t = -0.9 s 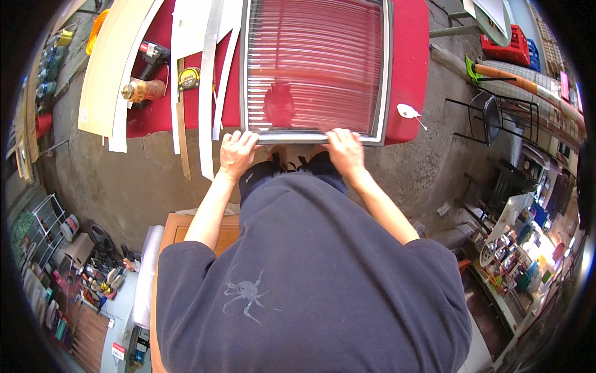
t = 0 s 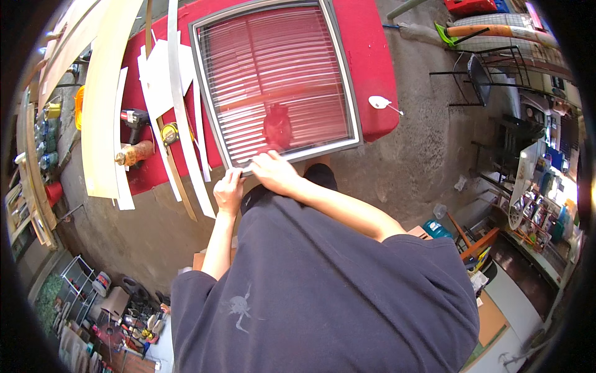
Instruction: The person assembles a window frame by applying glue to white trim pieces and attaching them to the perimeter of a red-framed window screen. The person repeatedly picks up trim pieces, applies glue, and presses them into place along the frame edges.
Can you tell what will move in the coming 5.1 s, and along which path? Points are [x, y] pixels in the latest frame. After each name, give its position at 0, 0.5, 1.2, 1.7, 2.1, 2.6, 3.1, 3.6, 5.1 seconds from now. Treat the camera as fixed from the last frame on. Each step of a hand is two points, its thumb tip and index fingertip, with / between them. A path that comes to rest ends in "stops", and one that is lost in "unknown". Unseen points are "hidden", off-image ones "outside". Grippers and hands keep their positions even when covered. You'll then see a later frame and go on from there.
gray-framed glass window panel: [276, 82] [274, 80] [273, 79] [267, 77] [263, 79] [449, 102] [474, 227] [452, 256] [427, 282]
left hand: [243, 177]/[241, 170] [244, 177]/[242, 172] [235, 156]/[215, 147] [213, 133]/[207, 131] [181, 125]/[187, 123] [282, 59]/[274, 46] [467, 193]/[460, 190] [477, 222]/[470, 221] [454, 263]/[453, 259]
right hand: [261, 173]/[259, 166] [352, 150]/[347, 144] [346, 120]/[360, 108] [346, 103]/[355, 103] [338, 104]/[343, 114] [445, 202]/[435, 192] [433, 276]/[426, 273] [419, 285]/[413, 282] [410, 290]/[402, 287]

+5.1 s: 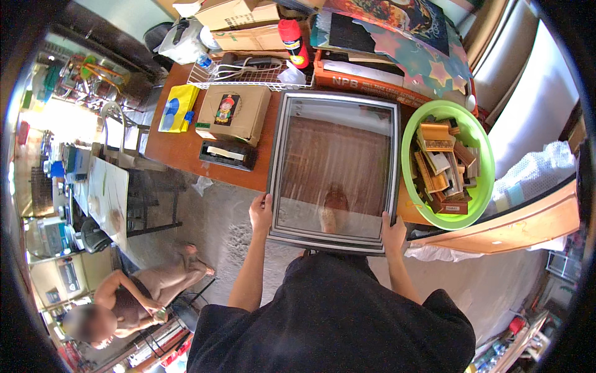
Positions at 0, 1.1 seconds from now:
left hand: [270, 196]/[268, 195] [270, 187]/[263, 178]
right hand: [384, 213]/[391, 219] [386, 248]/[392, 251]

